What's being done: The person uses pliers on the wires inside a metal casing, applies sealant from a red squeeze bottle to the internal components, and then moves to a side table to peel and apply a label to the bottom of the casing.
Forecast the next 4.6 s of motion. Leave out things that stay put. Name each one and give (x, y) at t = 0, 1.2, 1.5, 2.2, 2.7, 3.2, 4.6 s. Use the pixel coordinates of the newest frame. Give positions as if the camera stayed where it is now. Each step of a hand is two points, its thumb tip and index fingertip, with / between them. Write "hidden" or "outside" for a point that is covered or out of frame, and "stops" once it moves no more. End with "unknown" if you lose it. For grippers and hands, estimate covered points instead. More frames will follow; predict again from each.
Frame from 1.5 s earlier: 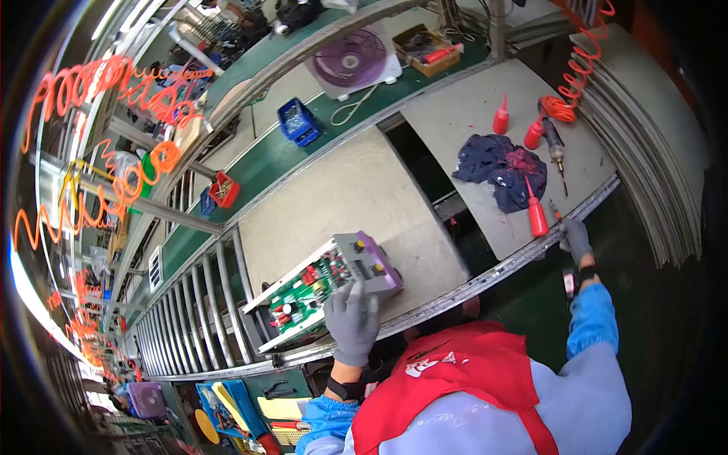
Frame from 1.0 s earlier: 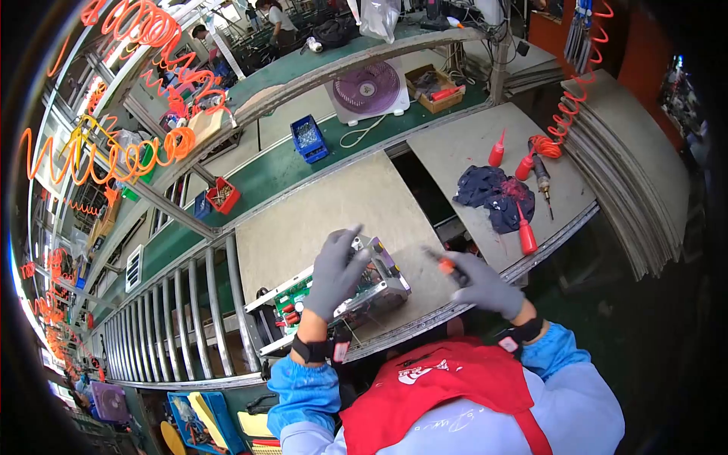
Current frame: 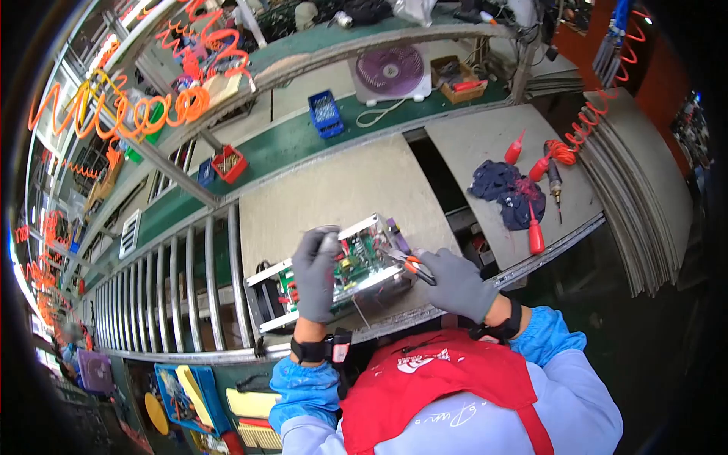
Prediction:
orange-handled cutting pliers: (411, 264) (388, 312) (405, 309) (395, 301) (421, 312) (448, 291) (444, 266)
left hand: (334, 238)/(337, 234) (355, 326)/(352, 316) (372, 323)/(376, 324) (385, 308)/(390, 310) (359, 361)/(359, 364) (247, 272)/(238, 258) (395, 247)/(392, 241)
right hand: (429, 284)/(418, 252) (404, 326)/(392, 297) (426, 323)/(417, 298) (407, 313)/(405, 298) (436, 321)/(430, 312) (454, 304)/(451, 307) (459, 287)/(452, 256)

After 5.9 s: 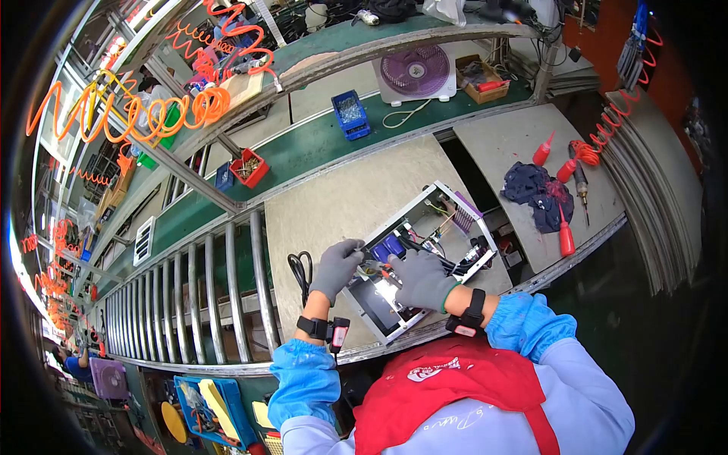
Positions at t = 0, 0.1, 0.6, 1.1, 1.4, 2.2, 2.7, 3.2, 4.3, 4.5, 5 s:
orange-handled cutting pliers: (383, 272) (377, 272) (358, 274) (354, 280) (472, 247) (559, 227) (591, 219) hidden hidden hidden hidden
left hand: (360, 255)/(362, 247) (360, 251)/(362, 247) (351, 261)/(354, 257) (195, 323)/(185, 322) (308, 311)/(303, 300) (334, 282)/(328, 272) (335, 279)/(331, 273) (335, 282)/(330, 274) (340, 285)/(329, 273) (334, 323)/(327, 313) (294, 394)/(283, 404)
right hand: (402, 291)/(398, 263) (396, 289)/(394, 262) (389, 297)/(383, 267) (385, 293)/(383, 266) (459, 274)/(464, 249) (568, 210)/(577, 196) (382, 275)/(375, 265) (347, 275)/(347, 271) (349, 274)/(343, 268) stops

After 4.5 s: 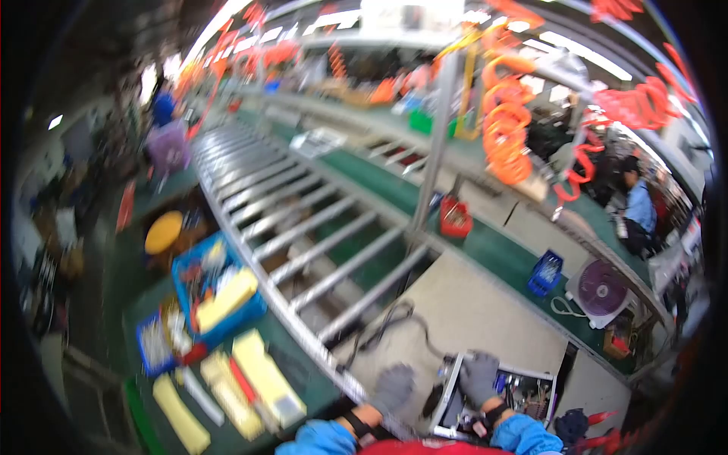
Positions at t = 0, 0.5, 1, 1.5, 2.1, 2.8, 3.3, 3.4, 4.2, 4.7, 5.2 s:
black pliers: (288, 365) (284, 361) (353, 334) (446, 362) (450, 351) (451, 353) (448, 350) (451, 350) (454, 350) (446, 361) (440, 364)
left hand: (407, 383)/(411, 373) (300, 377)/(279, 370) (355, 363)/(349, 352) (434, 390)/(428, 381) (442, 373)/(449, 339) (443, 371)/(451, 342) (443, 371)/(451, 339) (445, 371)/(454, 337) (441, 373)/(447, 347) (445, 374)/(436, 368) (441, 366)/(446, 345)
right hand: (461, 370)/(462, 361) (462, 369)/(464, 362) (461, 370)/(464, 361) (461, 370)/(463, 363) (462, 369)/(464, 364) (462, 368)/(465, 363) (464, 368)/(465, 361) (464, 369)/(465, 362) (463, 368)/(464, 364) (459, 344)/(465, 337) (448, 353)/(449, 353)

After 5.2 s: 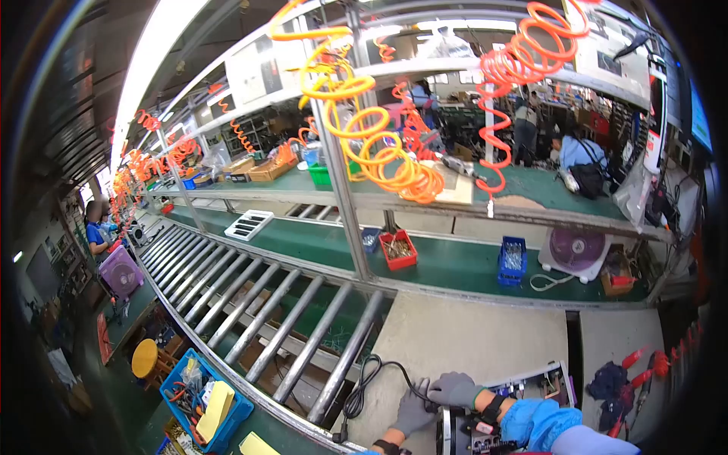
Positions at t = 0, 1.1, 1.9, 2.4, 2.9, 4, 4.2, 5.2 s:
black pliers: (431, 403) (426, 416) (430, 410) stops
left hand: (434, 403)/(430, 384) (433, 419)/(431, 417) (440, 417)/(437, 414) stops
right hand: (429, 395)/(433, 392) (455, 405)/(453, 399) (454, 402)/(453, 396) stops

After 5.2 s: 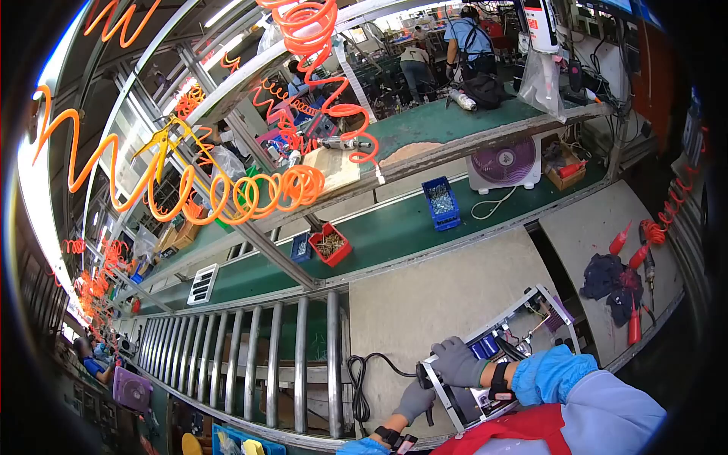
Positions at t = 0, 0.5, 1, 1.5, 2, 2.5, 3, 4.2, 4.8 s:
open metal casing with electronics: (500, 357) (500, 359) (499, 360) (498, 359) (498, 360) (501, 362) (508, 361) (528, 350) (517, 350)
black pliers: (425, 389) (426, 390) (423, 388) (426, 388) (426, 385) (364, 416) hidden outside outside
large red squeeze bottle: (634, 325) (634, 325) (634, 325) (634, 325) (634, 325) (634, 325) (634, 325) (672, 264) (584, 312)
left hand: (433, 391)/(432, 386) (435, 389)/(435, 387) (431, 395)/(434, 395) (434, 389)/(435, 388) (437, 380)/(432, 375) (374, 408)/(361, 402) (332, 450)/(316, 452) (452, 376)/(436, 365) (450, 377)/(433, 366)
right hand: (439, 372)/(436, 365) (440, 372)/(435, 366) (440, 369)/(437, 363) (441, 369)/(437, 363) (441, 370)/(437, 364) (438, 370)/(436, 365) (505, 374)/(499, 367) (677, 272)/(674, 268) (580, 324)/(593, 302)

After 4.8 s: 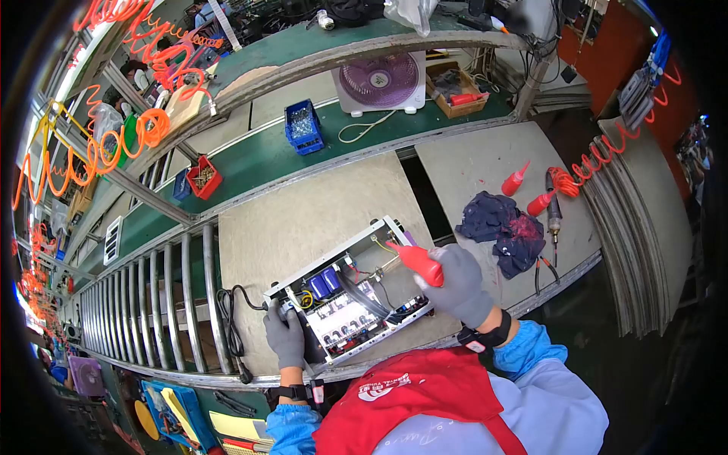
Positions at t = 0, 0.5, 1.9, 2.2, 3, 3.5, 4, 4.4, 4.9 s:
large red squeeze bottle: (420, 263) (401, 256) (403, 253) (407, 260) (371, 263) stops
right hand: (421, 274)/(434, 252) (401, 265)/(407, 249) (403, 262)/(411, 249) (403, 271)/(417, 252) (372, 272)/(381, 253) stops

